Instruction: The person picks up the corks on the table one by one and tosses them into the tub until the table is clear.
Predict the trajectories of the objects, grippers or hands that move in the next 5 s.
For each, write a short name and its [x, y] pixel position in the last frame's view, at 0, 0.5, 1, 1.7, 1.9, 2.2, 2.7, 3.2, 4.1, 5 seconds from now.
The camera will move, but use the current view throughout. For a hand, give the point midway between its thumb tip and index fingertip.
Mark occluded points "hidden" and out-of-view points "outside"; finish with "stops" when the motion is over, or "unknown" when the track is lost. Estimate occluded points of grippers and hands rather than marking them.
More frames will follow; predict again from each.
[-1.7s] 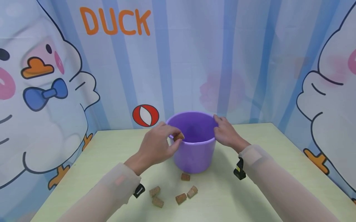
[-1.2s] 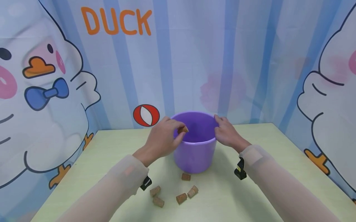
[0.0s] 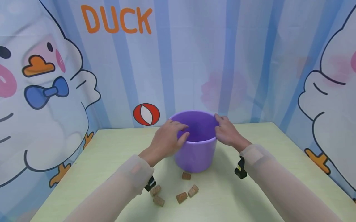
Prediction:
left hand: [187, 129] [185, 131] [183, 137] [177, 147] [174, 152] [168, 162] [163, 173] [162, 176] [159, 179] [158, 182]

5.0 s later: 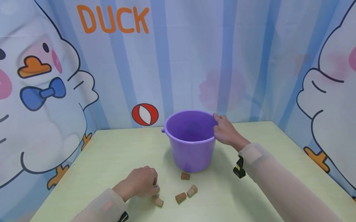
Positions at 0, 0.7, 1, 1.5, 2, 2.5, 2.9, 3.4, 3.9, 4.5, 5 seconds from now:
tan cork: [156, 190] [156, 188] [157, 183] [161, 170] [163, 159] [165, 149] [169, 140] [173, 132] [179, 130] [185, 130] hidden
left hand: [157, 182] [156, 182] [159, 178] [163, 167] [166, 156] [167, 147] [170, 139] [174, 132] [181, 131] [187, 130] [183, 131]

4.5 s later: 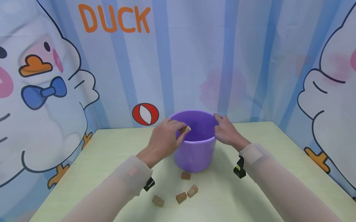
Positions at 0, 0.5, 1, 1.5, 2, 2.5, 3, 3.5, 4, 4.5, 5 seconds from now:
left hand: [187, 130] [184, 131] [182, 132] [178, 135] [174, 140] [171, 153] [170, 163] [168, 174] [167, 186] [163, 193] [162, 195]

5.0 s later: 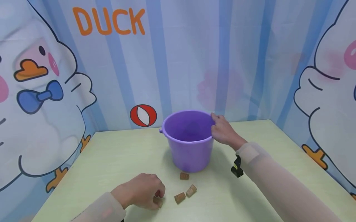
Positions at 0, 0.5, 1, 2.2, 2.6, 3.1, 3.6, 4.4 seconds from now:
tan cork: [158, 201] [158, 201] [160, 195] [168, 173] [170, 166] [172, 158] [173, 149] [177, 137]
left hand: [160, 195] [159, 196] [161, 190] [170, 171] [172, 163] [174, 156] [173, 149] [179, 137]

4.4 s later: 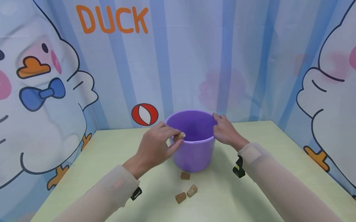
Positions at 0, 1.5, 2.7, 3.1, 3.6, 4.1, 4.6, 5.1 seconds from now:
tan cork: [180, 136] [186, 131] hidden hidden hidden hidden hidden hidden
left hand: [181, 137] [187, 131] [185, 133] [184, 137] [183, 143] [183, 152] [185, 162] [182, 172]

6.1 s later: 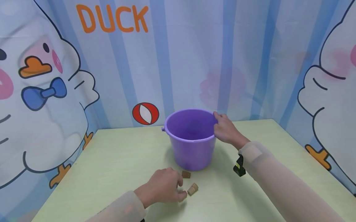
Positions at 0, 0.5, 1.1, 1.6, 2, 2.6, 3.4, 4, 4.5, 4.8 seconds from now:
brown cork: [182, 195] [182, 195] [181, 194] [181, 188] [182, 180] [182, 171] [183, 157] [184, 146] [186, 138] [187, 135]
left hand: [180, 187] [178, 190] [179, 191] [180, 185] [182, 178] [183, 169] [182, 156] [184, 145] [187, 138] [188, 134]

